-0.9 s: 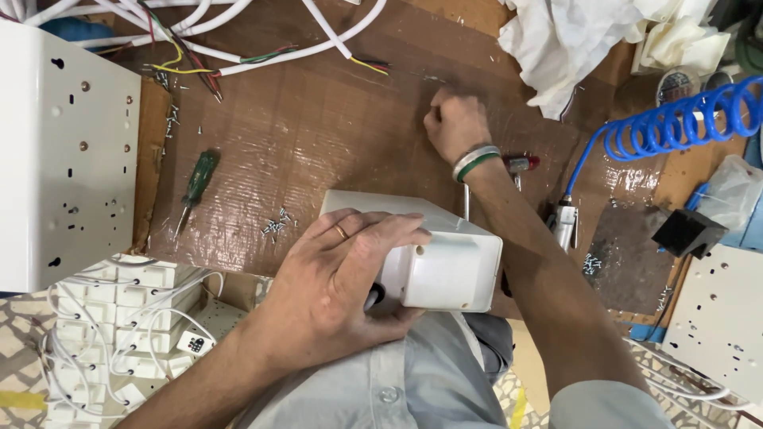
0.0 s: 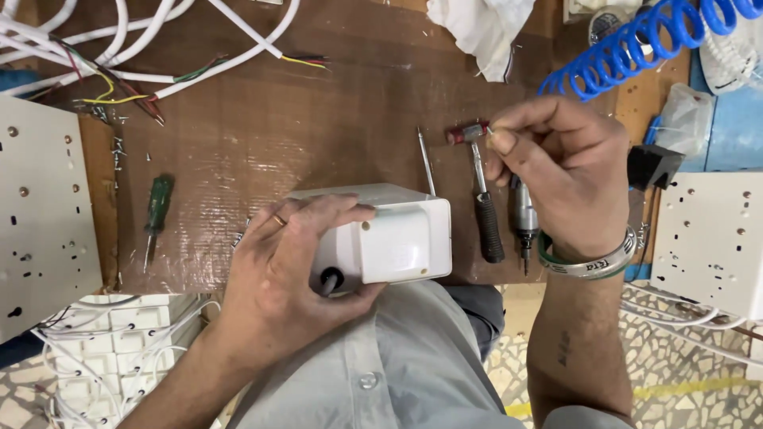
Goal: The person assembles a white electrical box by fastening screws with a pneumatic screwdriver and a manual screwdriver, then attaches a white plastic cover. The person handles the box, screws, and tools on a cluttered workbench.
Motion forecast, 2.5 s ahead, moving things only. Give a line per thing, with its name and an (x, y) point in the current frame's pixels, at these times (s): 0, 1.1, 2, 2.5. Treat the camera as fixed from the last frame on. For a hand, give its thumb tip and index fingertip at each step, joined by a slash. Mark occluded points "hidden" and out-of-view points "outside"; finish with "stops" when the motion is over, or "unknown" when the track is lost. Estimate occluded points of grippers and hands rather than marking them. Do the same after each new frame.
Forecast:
small metal screw: (489, 130) (410, 230) (363, 237) (362, 233)
left hand: (374, 282)/(346, 205) (371, 293)/(347, 222) (360, 297)/(328, 216) (360, 292)/(328, 214)
right hand: (497, 141)/(499, 132) (426, 245)/(419, 230) (386, 245)/(373, 243) (390, 248)/(372, 229)

